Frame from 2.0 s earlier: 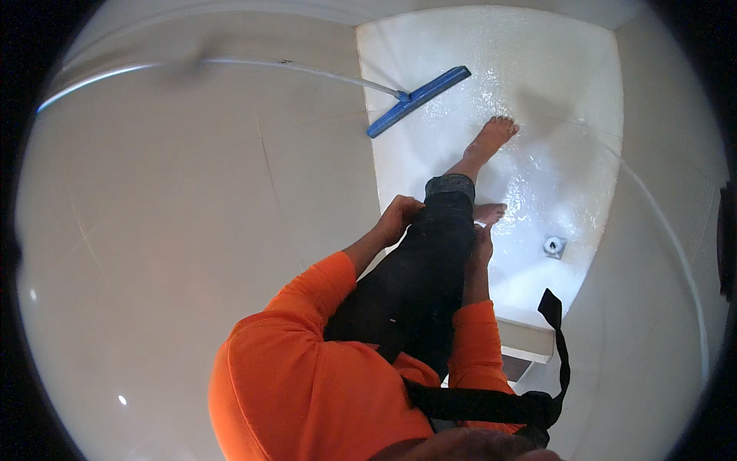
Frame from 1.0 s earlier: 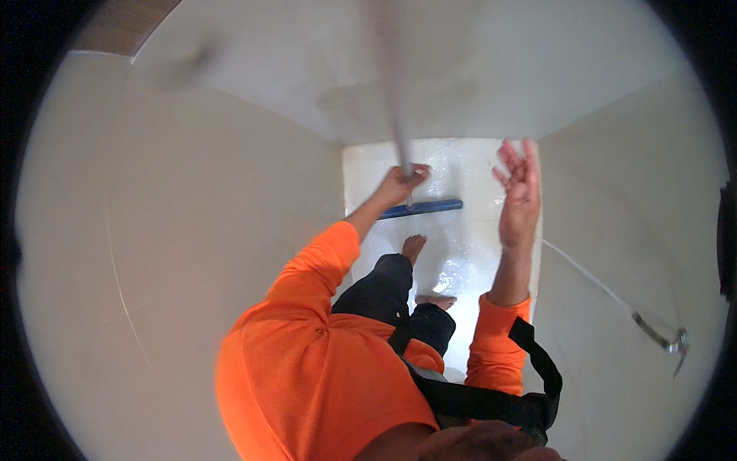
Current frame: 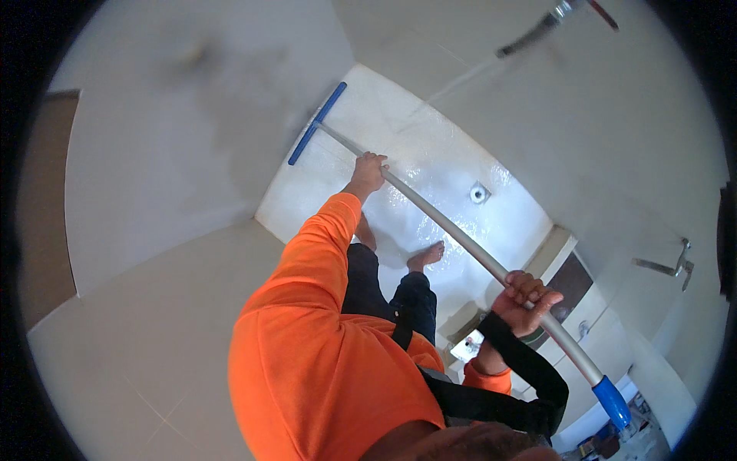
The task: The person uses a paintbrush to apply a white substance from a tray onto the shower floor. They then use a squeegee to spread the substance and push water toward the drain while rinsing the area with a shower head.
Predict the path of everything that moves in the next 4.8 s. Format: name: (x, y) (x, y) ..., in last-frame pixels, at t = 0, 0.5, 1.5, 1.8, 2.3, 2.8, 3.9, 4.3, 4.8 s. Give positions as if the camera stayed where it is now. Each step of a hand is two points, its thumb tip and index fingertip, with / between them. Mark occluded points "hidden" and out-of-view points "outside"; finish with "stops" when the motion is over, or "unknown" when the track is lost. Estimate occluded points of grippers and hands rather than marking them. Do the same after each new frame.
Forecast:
long-handled blue floor squeegee: (426, 207) (536, 265) (479, 243) (522, 274) (471, 239) (447, 230) (517, 244) (480, 210) (485, 216)
left hand: (389, 167)/(390, 157) (521, 255)/(526, 248) (441, 211)/(447, 206) (511, 268)/(517, 263) (445, 226)/(452, 219) (428, 221)/(432, 212) (507, 242)/(510, 240) (460, 198)/(457, 193) (461, 208)/(459, 206)
right hand: (568, 304)/(540, 301) (644, 391)/(632, 393) (607, 350)/(591, 363) (633, 423)/(617, 428) (626, 349)/(610, 365) (599, 316)/(583, 321) (640, 354)/(631, 359) (622, 301)/(611, 315) (628, 302)/(616, 316)

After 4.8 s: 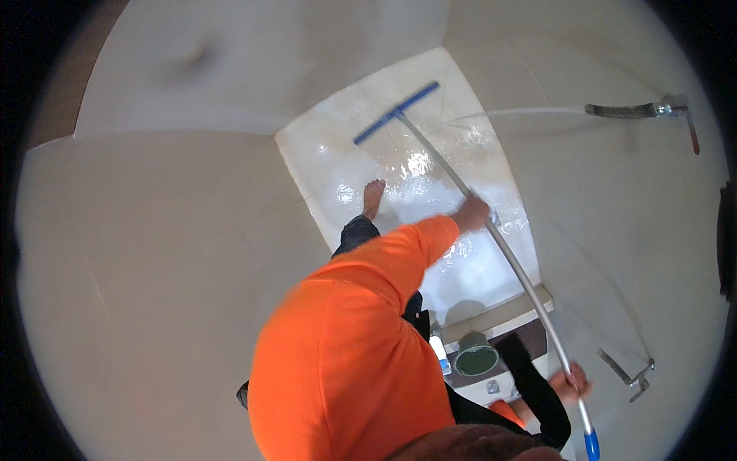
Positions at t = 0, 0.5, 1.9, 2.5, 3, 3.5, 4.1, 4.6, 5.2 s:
long-handled blue floor squeegee: (497, 237) (514, 266) (461, 208) (522, 321) (480, 230) (512, 291) (508, 261) (524, 300) (606, 292)
left hand: (477, 222)/(476, 219) (499, 260)/(502, 259) (432, 189)/(432, 187) (509, 312)/(510, 312) (452, 187)/(459, 184) (489, 269)/(495, 267) (479, 228)/(484, 226) (504, 276)/(511, 275) (579, 276)/(592, 267)
right hand: (590, 381)/(574, 388) (604, 434)/(605, 428) (589, 328)/(572, 339) outside (559, 372)/(542, 375) (588, 460)/outside (591, 411)/(578, 409) (573, 458)/outside (644, 419)/(662, 383)

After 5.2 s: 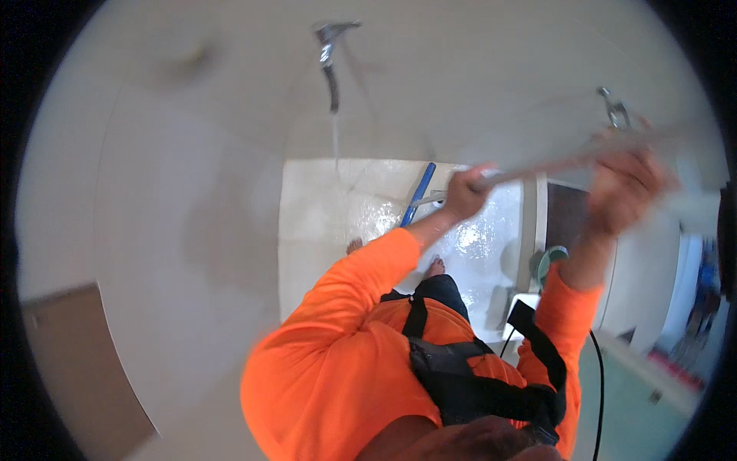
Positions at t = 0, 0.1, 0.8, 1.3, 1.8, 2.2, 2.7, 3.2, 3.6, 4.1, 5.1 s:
long-handled blue floor squeegee: (512, 175) (433, 127) (427, 239) (473, 247) (494, 247) (498, 248) (490, 214) (455, 206) (448, 216) (449, 191) (418, 199)
left hand: (496, 182)/(495, 165) (452, 158)/(454, 143) (467, 222)/(498, 193) (536, 195)/(526, 221) (542, 206)/(535, 223) (547, 201)/(537, 216) (534, 148)/(525, 166) (468, 156)/(450, 165) (458, 147)/(452, 170) (431, 116)/(430, 145) (378, 178)/(379, 194)
right hand: (647, 178)/(624, 136) (511, 143)/(495, 150) (441, 261)/(437, 260) (453, 304)/(451, 301) (473, 300)/(470, 301) (480, 298)/(476, 299) (482, 256)/(478, 257) (466, 233)/(464, 230) (469, 264)/(466, 261) (474, 224)/(471, 224) (473, 203)/(472, 203)

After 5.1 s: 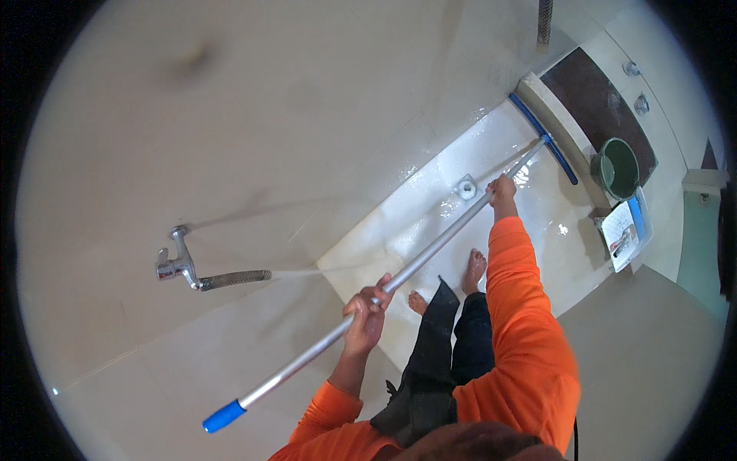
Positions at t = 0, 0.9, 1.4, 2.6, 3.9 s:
long-handled blue floor squeegee: (435, 245) (403, 342) (406, 303) (330, 314) (552, 337)
left hand: (360, 303)/(375, 313) (303, 403)/(315, 404) (284, 324)/(308, 346) (160, 385)/(200, 400) (546, 288)/(552, 278)
right hand: (500, 175)/(499, 175) (468, 270)/(463, 269) (490, 270)/(487, 265) (479, 273)/(503, 253) outside

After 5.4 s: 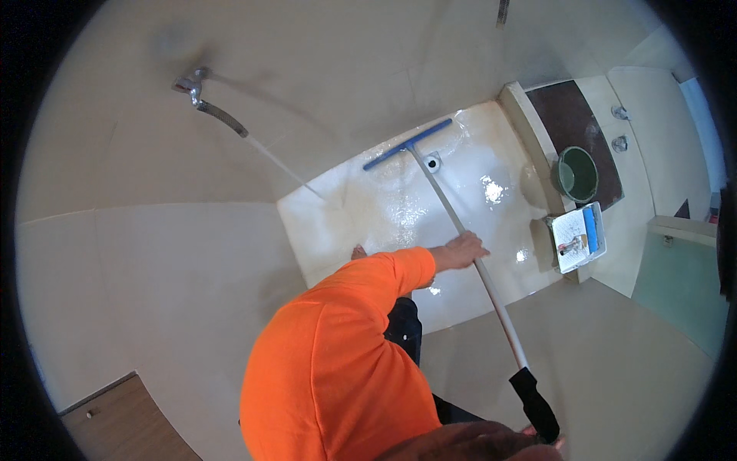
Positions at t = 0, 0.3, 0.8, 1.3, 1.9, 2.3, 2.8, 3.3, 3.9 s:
long-handled blue floor squeegee: (479, 265) (477, 266) (497, 277) (447, 301) (394, 276) (356, 282) (375, 297) (410, 275) (423, 273)
left hand: (472, 254)/(483, 253) (472, 256)/(481, 255) (494, 257)/(506, 257) (453, 278)/(466, 283) (437, 226)/(440, 226) (409, 243)/(409, 242) (415, 266)/(420, 263) (412, 251)/(421, 249) (426, 263)/(435, 262)
right hand: (557, 435)/(544, 435) (555, 437)/(544, 439) outside outside (280, 420)/(298, 414) (260, 435)/(283, 434) outside (485, 447)/(470, 447) (499, 457)/(491, 454)

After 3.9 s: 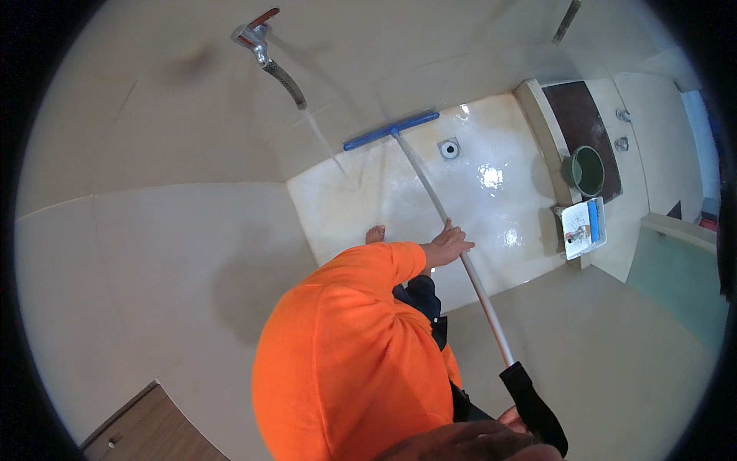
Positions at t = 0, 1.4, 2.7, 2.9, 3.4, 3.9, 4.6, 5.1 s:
long-handled blue floor squeegee: (464, 256) (488, 272) (490, 278) (497, 281) (502, 261) (511, 256) (497, 260) (499, 286)
left hand: (462, 246)/(469, 246) (469, 255)/(477, 250) (473, 262)/(482, 258) (486, 269)/(497, 261) (483, 249)/(491, 243) (496, 246)/(504, 242) (486, 251)/(495, 249) (494, 282)/(502, 282)
right hand: (537, 422)/(529, 420) (608, 388)/(595, 394) (592, 379)/(582, 383) (607, 387)/(596, 392) (619, 347)/(609, 354) (625, 346)/(616, 351) (588, 384)/(579, 387) (580, 433)/(572, 430)

